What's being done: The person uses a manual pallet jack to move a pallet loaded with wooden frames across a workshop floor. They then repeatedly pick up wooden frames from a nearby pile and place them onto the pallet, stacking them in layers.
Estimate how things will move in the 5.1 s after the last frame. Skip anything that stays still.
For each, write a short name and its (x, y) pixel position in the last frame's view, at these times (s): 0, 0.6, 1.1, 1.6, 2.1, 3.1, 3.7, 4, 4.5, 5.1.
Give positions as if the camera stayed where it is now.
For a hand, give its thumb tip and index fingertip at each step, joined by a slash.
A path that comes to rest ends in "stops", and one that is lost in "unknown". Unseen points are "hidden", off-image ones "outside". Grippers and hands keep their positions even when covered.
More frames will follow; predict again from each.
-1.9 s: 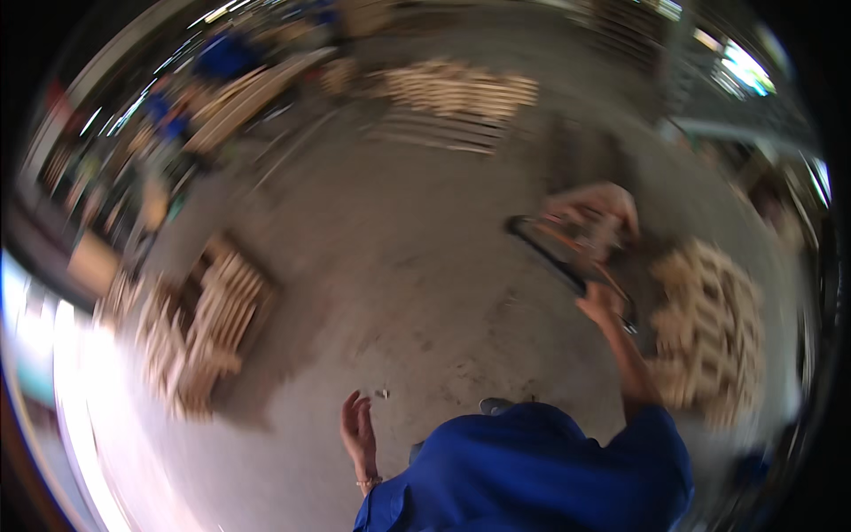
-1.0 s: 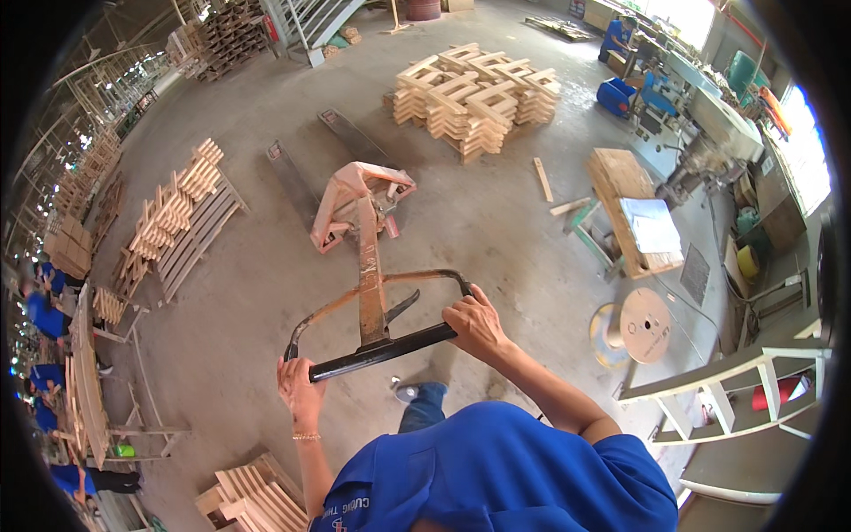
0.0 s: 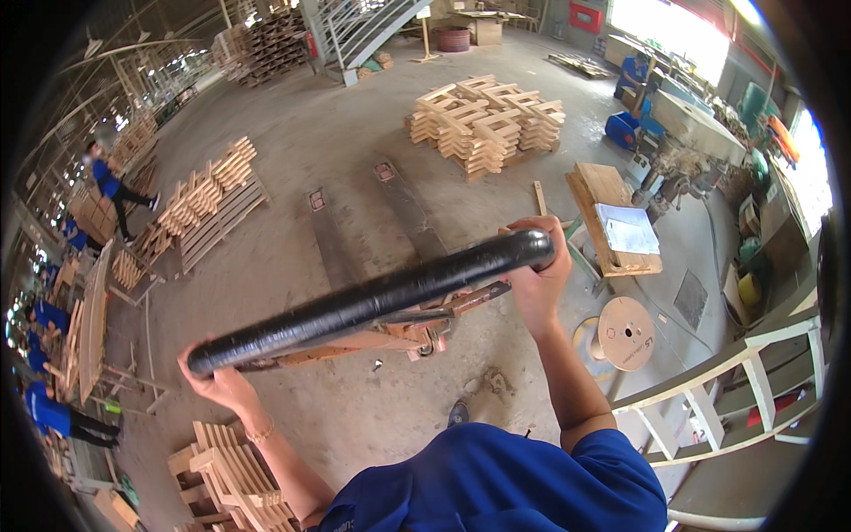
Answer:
orange manual pallet jack: (386, 326) (433, 392) (445, 479) (435, 487) (404, 451) (184, 416) (138, 305) (125, 258) (149, 200) (183, 143)
left hand: (207, 341)/(200, 343) (247, 450)/(233, 441) outside outside outside (81, 423)/(80, 418) (81, 287)/(82, 284) (97, 236)/(99, 234) (126, 181)/(127, 178) (161, 129)/(162, 127)
right hand: (497, 244)/(515, 230) (573, 364)/(576, 354) (592, 412)/(585, 396) (406, 353)/(407, 348) (224, 357)/(226, 341) (96, 344)/(93, 335) (100, 265)/(98, 256) (115, 219)/(115, 213) (159, 150)/(161, 147) (193, 106)/(195, 104)

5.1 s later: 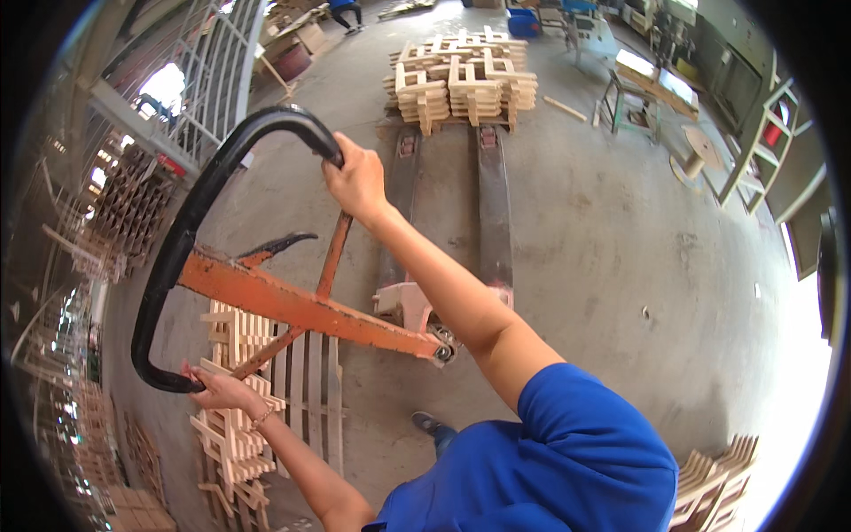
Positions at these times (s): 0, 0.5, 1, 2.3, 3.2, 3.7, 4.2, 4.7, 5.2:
orange manual pallet jack: (419, 309) (260, 217) (264, 141) (241, 119) (266, 132) (226, 134) (258, 133) (263, 134) (227, 124)
left hand: (191, 374)/(187, 365) (175, 201)/(177, 195) (220, 116)/(222, 111) (218, 173)/(214, 167) (237, 224)/(234, 220) (221, 171)/(216, 166) (230, 224)/(231, 217) (235, 231)/(231, 226) (221, 150)/(216, 145)
right hand: (327, 158)/(329, 147) (254, 129)/(255, 120) (284, 70)/(284, 67) (255, 163)/(256, 156) (263, 220)/(263, 219) (240, 156)/(238, 152) (261, 220)/(260, 219) (260, 229)/(257, 226) (239, 135)/(236, 130)

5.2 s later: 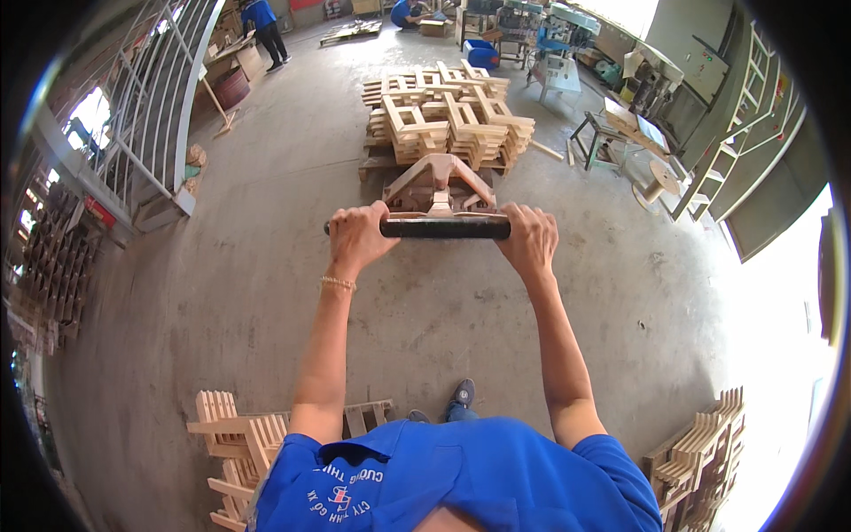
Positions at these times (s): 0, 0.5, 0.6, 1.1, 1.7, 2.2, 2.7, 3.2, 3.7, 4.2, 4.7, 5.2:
orange manual pallet jack: (440, 193) (447, 219) (449, 201) (461, 215) (449, 217) (449, 196) (442, 211) (438, 212) (435, 210) (438, 208) (435, 177) (440, 217)
left hand: (394, 240)/(384, 228) (406, 369)/(398, 354) (400, 289)/(390, 271) (433, 405)/(429, 394) (419, 369)/(411, 360) (406, 225)/(397, 209) (425, 387)/(417, 377) (412, 306)/(406, 303) (404, 295)/(397, 278) (430, 382)/(422, 378) (411, 209)/(399, 198) (434, 379)/(426, 371)
right hand: (504, 231)/(506, 221) (494, 363)/(498, 360) (498, 281)/(503, 274) (508, 394)/(513, 391) (510, 354)/(513, 354) (505, 213)/(508, 201) (498, 378)/(503, 374) (508, 291)/(511, 291) (494, 280)/(499, 274) (494, 375)/(501, 373) (497, 194)/(499, 184) (502, 366)/(507, 364)

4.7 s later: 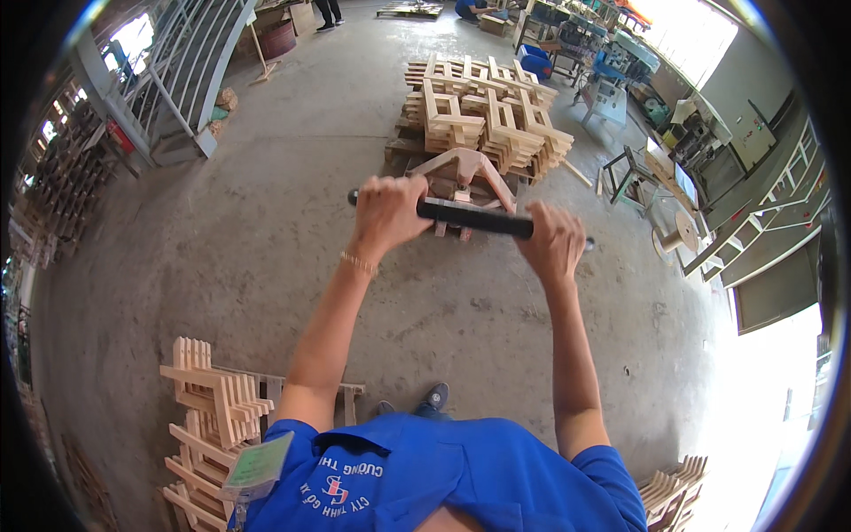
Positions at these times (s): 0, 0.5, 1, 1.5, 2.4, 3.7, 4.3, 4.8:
orange manual pallet jack: (464, 186) (459, 225) (408, 171) (270, 126) (204, 102) (161, 102) (140, 155) (124, 189)
pallet loaded with wooden frames: (481, 114) (481, 114) (432, 102) (293, 75) (227, 66) (196, 59) (170, 99) (153, 127)
left hand: (429, 214)/(418, 200) (411, 391)/(405, 380) (386, 266)/(373, 249) (233, 191)/(229, 183) (184, 134)/(186, 131) (145, 128)/(147, 125) (126, 190)/(128, 185) (114, 225)/(114, 219)
right hand: (526, 222)/(532, 212) (483, 394)/(489, 394) (474, 277)/(483, 271) (252, 220)/(263, 221) (171, 153)/(173, 155) (132, 153)/(132, 156) (114, 222)/(114, 225) (107, 259)/(108, 264)

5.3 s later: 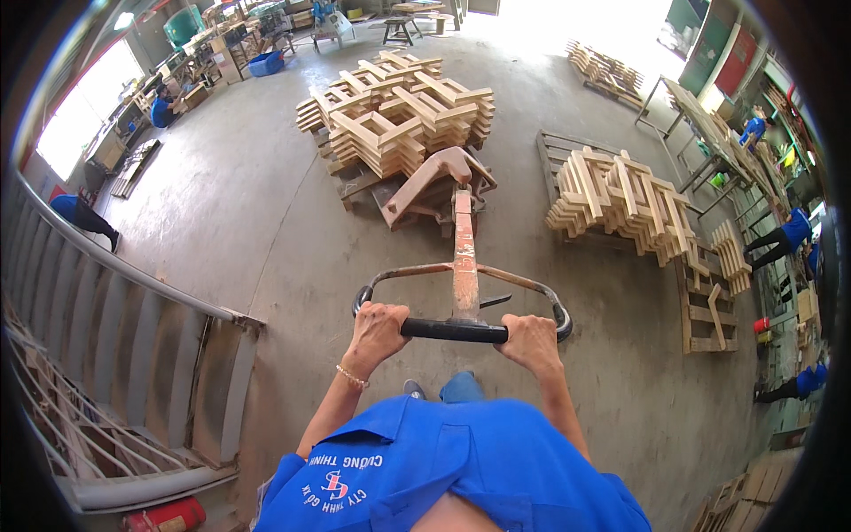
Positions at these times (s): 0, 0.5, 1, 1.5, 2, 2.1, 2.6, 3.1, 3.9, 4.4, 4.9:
orange manual pallet jack: (459, 202) (471, 244) (474, 274) (479, 283) (483, 281) (476, 285) (479, 285) (486, 266) (484, 266) (480, 269) (492, 285)
pallet loaded with wooden frames: (394, 120) (412, 141) (419, 160) (426, 164) (432, 164) (419, 166) (425, 166) (455, 160) (450, 170) (442, 177) (465, 192)
left hand: (408, 330)/(398, 326) (404, 405)/(387, 406) (414, 449)/(396, 453) (414, 450)/(400, 454) (449, 494)/(418, 481) outside unknown
right hand: (498, 337)/(510, 336) (505, 410)/(520, 408) (522, 451)/(532, 446) (528, 452)/(548, 446) (535, 446)/(558, 440) (537, 446)/(560, 439) (535, 441)/(558, 434) (458, 391)/(472, 382) (499, 355)/(500, 340) (528, 352)/(527, 333) (541, 365)/(543, 349)

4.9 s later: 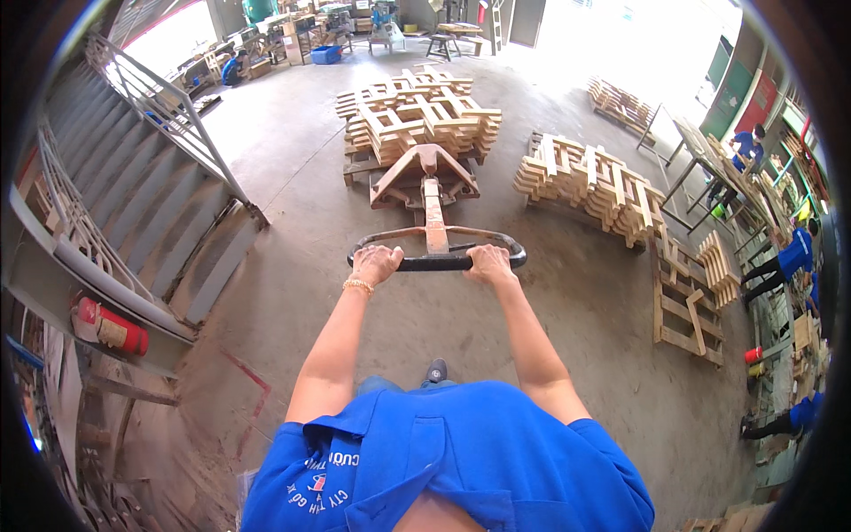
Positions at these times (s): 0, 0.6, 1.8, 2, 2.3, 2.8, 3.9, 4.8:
orange manual pallet jack: (429, 190) (433, 212) (431, 231) (430, 224) (430, 223) (429, 210) (427, 193) (420, 189)
pallet loaded with wooden frames: (416, 122) (423, 135) (425, 144) (422, 140) (418, 140) (412, 128) (407, 117) (397, 114)
left hand: (397, 248)/(385, 261) (387, 286)/(376, 300) (352, 313)/(343, 329) (352, 315)/(344, 330) (370, 336)/(360, 349) (401, 346)/(389, 358) (394, 326)/(381, 336) (346, 277)/(329, 295)
right hand: (466, 273)/(470, 262) (464, 306)/(470, 302) (433, 345)/(442, 345) (432, 347)/(442, 348) (447, 361)/(457, 363) (474, 357)/(484, 362) (465, 342)/(473, 346) (424, 342)/(427, 339)

